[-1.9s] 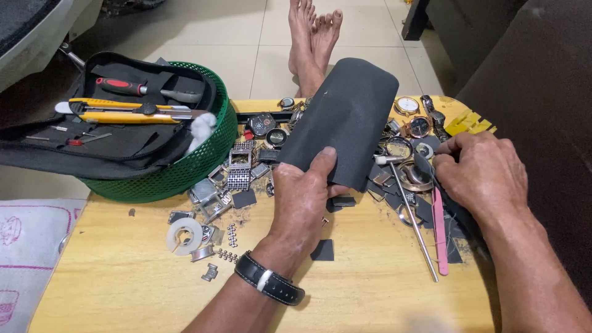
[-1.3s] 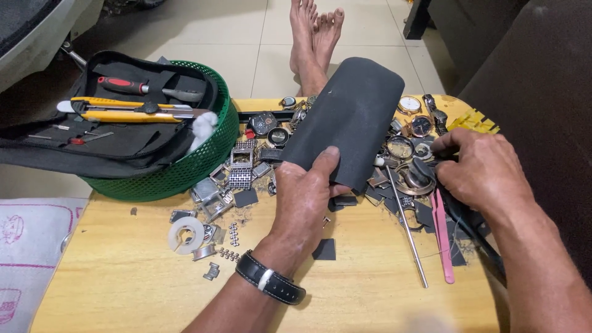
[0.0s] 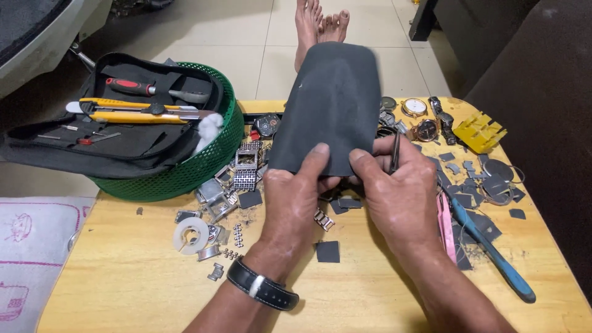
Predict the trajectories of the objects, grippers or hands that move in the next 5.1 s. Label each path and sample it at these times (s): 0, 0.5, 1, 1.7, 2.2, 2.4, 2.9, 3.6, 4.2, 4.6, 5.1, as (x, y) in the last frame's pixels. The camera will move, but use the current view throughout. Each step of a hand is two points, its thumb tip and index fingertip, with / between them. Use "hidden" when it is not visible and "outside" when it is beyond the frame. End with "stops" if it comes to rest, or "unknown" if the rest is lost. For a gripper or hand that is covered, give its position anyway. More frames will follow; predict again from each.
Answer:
large dark gray sandpaper sheet: (329, 107) (315, 125) (332, 126) (344, 130) (344, 143) (345, 134) (308, 143) (336, 137) (356, 119) (353, 119) (359, 110)
small black thread snips: (394, 155) (389, 161) (402, 155) (399, 152) (410, 155) (398, 179) (385, 158) (406, 148) (418, 141) (413, 146) (422, 140)
small dark sandpaper scrap: hidden hidden hidden hidden hidden hidden hidden (279, 49) (304, 275) (250, 328) (250, 328)
left hand: (321, 153)/(330, 156) (296, 148)/(294, 129) (324, 157)/(329, 157) (355, 198)/(369, 148) (332, 175)/(345, 153) (335, 153)/(335, 139) (290, 71)/(286, 54) (295, 56)/(291, 50) (339, 277)/(320, 286) (339, 140)/(336, 164) (372, 149)/(333, 114)
right hand: (357, 158)/(359, 154) (353, 163)/(352, 158) (367, 152)/(377, 145) (377, 147)/(365, 153) (380, 158)/(399, 127) (409, 133)/(381, 121) (357, 163)/(352, 166) (371, 145)/(370, 133) (389, 137)/(386, 127) (384, 141)/(378, 131) (402, 137)/(382, 147)

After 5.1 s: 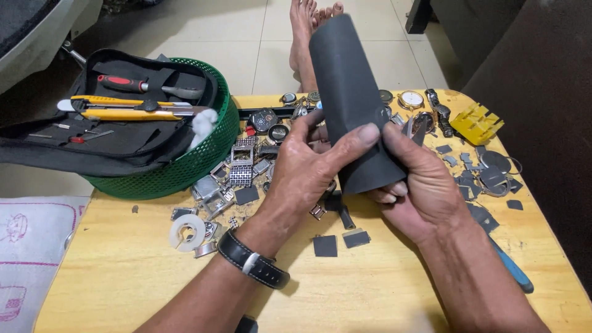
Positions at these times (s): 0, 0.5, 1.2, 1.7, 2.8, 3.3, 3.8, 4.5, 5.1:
large dark gray sandpaper sheet: (352, 104) (324, 113) (356, 91) (321, 114) (318, 182) (313, 176) (308, 164) (304, 123) (329, 98)
small black thread snips: (415, 133) (397, 145) (397, 145) (386, 152) (385, 147) (374, 154) (363, 160) (377, 152) (391, 144)
left hand: (364, 142)/(327, 108) (326, 134)/(285, 115) (318, 130)/(349, 150) (320, 144)/(322, 177) (289, 157)/(290, 145) (286, 147)/(284, 135) (279, 136)/(271, 129) (259, 107)/(257, 117) (333, 180)/(349, 160)
right hand: (395, 130)/(376, 140) (372, 138)/(371, 143) (369, 134)/(365, 133) (372, 137)/(356, 158) (345, 149)/(358, 157) (336, 152)/(345, 153) (321, 155)/(337, 159) (344, 147)/(345, 148) (361, 136)/(365, 136)

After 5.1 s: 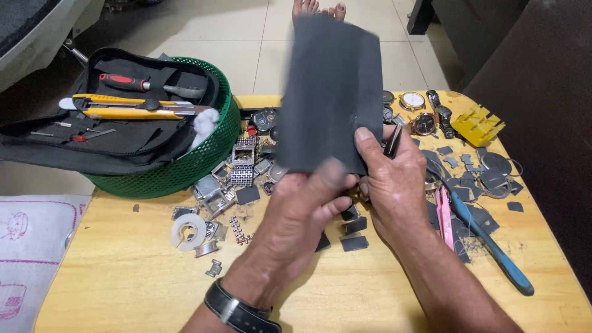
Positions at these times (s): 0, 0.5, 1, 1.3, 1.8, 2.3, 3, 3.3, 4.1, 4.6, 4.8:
large dark gray sandpaper sheet: (330, 97) (296, 89) (266, 83) (277, 85) (289, 81) (292, 85) (304, 81) (303, 82) (295, 87) (296, 82) (298, 82)
small black thread snips: (392, 143) (370, 168) (344, 158) (343, 171) (343, 166) (343, 165) (348, 159) (348, 159) (341, 152) stops
left hand: (335, 180)/(350, 159) (315, 143)/(319, 140) (290, 127)/(297, 133) (298, 132)/(304, 140) (310, 136)/(316, 151) (312, 138)/(316, 157) (320, 141)/(323, 150) (321, 142)/(311, 130) (310, 140)/(311, 138) (313, 140)/(306, 126) (315, 141)/(309, 129)
right hand: (362, 136)/(366, 136) (364, 143)/(346, 137) (360, 148)/(339, 154) (342, 169)/(321, 172) (339, 159)/(318, 171) (338, 158)/(321, 172) (343, 156)/(331, 164) (344, 155)/(334, 162) (339, 157)/(330, 159) (337, 170)/(331, 162) (339, 169)/(333, 164)

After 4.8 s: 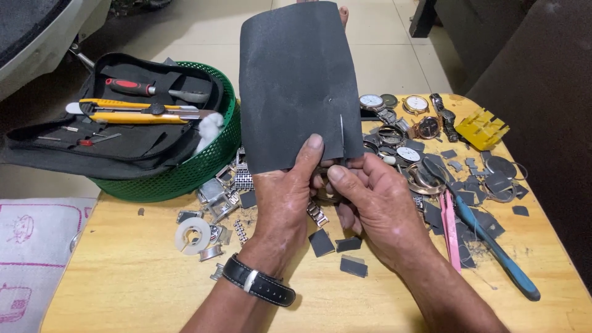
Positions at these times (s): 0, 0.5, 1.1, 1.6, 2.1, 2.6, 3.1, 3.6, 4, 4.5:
large dark gray sandpaper sheet: (300, 87) (306, 88) (314, 92) (322, 98) (321, 108) (313, 109) (296, 110) (285, 101) (296, 106) (312, 110)
small black thread snips: (343, 155) (346, 156) (355, 150) (361, 147) (359, 146) (353, 146) (332, 154) (341, 156) (349, 151) (355, 139)
left hand: (317, 146)/(311, 134) (319, 149)/(313, 138) (326, 155)/(322, 150) (330, 160)/(329, 154) (327, 168)/(325, 157) (319, 172)/(313, 148) (298, 158)/(302, 162) (306, 159)/(304, 146) (314, 164)/(316, 156) (317, 169)/(322, 172)
right hand: (340, 174)/(335, 168) (342, 173)/(336, 164) (353, 168)/(348, 166) (358, 161)/(352, 160) (359, 163)/(352, 160) (350, 163)/(343, 159) (333, 177)/(340, 154) (348, 174)/(339, 174) (353, 162)/(347, 167) (355, 159)/(343, 159)

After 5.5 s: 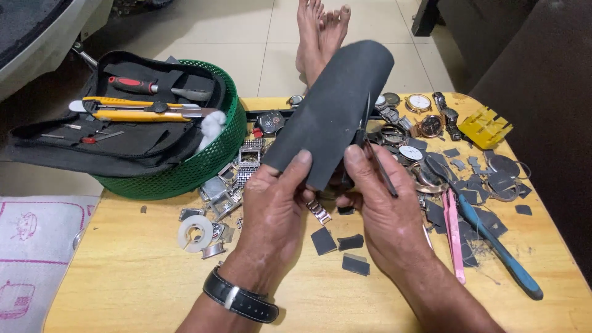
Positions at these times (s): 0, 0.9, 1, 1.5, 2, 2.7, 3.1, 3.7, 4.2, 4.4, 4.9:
large dark gray sandpaper sheet: (331, 115) (332, 122) (326, 126) (310, 152) (310, 156) (310, 158) (312, 156) (312, 157) (313, 161) (313, 162) (312, 166)
small black thread snips: (360, 137) (357, 139) (352, 142) (335, 157) (329, 159) (327, 161) (328, 158) (329, 157) (335, 153) (337, 150) (338, 148)
left hand: (302, 159)/(307, 154) (300, 162)/(286, 207) (295, 139)/(288, 157) (312, 103)/(303, 79) (308, 110)/(294, 90) (309, 113)/(296, 92) (309, 115)/(306, 92) (313, 119)/(311, 93) (316, 122)/(317, 96) (318, 123)/(317, 96) (319, 125)/(323, 104)
right hand: (355, 155)/(341, 154) (352, 160)/(346, 164) (348, 164)/(340, 163) (336, 176)/(329, 175) (326, 179)/(323, 185) (323, 181)/(318, 185) (328, 174)/(320, 175) (330, 175)/(326, 168) (332, 171)/(330, 180) (334, 166)/(328, 176) (336, 164)/(332, 173)

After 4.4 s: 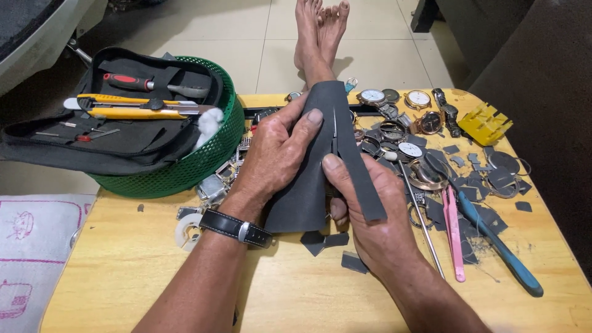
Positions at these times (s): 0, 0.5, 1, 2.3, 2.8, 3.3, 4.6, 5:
large dark gray sandpaper sheet: (311, 159) (310, 163) (306, 172) (301, 188) (304, 180) (301, 174) (303, 116) (250, 66)
small black thread snips: (335, 146) (336, 145) (339, 142) (352, 146) (356, 157) (333, 153) (364, 123) (326, 166)
long narrow sandpaper strip: hidden hidden hidden (398, 181) (393, 161) (409, 180) stops
left hand: (316, 119)/(314, 92) (316, 122)/(321, 99) (320, 128)/(323, 102) (327, 143)/(330, 118) (321, 135)/(316, 105) (319, 122)/(304, 91) (296, 161)/(315, 158) (275, 114)/(282, 128)
right hand: (332, 162)/(326, 173) (334, 161)/(330, 170) (338, 159)/(333, 167) (350, 149)/(345, 161) (362, 146)/(350, 153) (331, 173)/(329, 161) (369, 137)/(346, 136) (331, 171)/(318, 167)

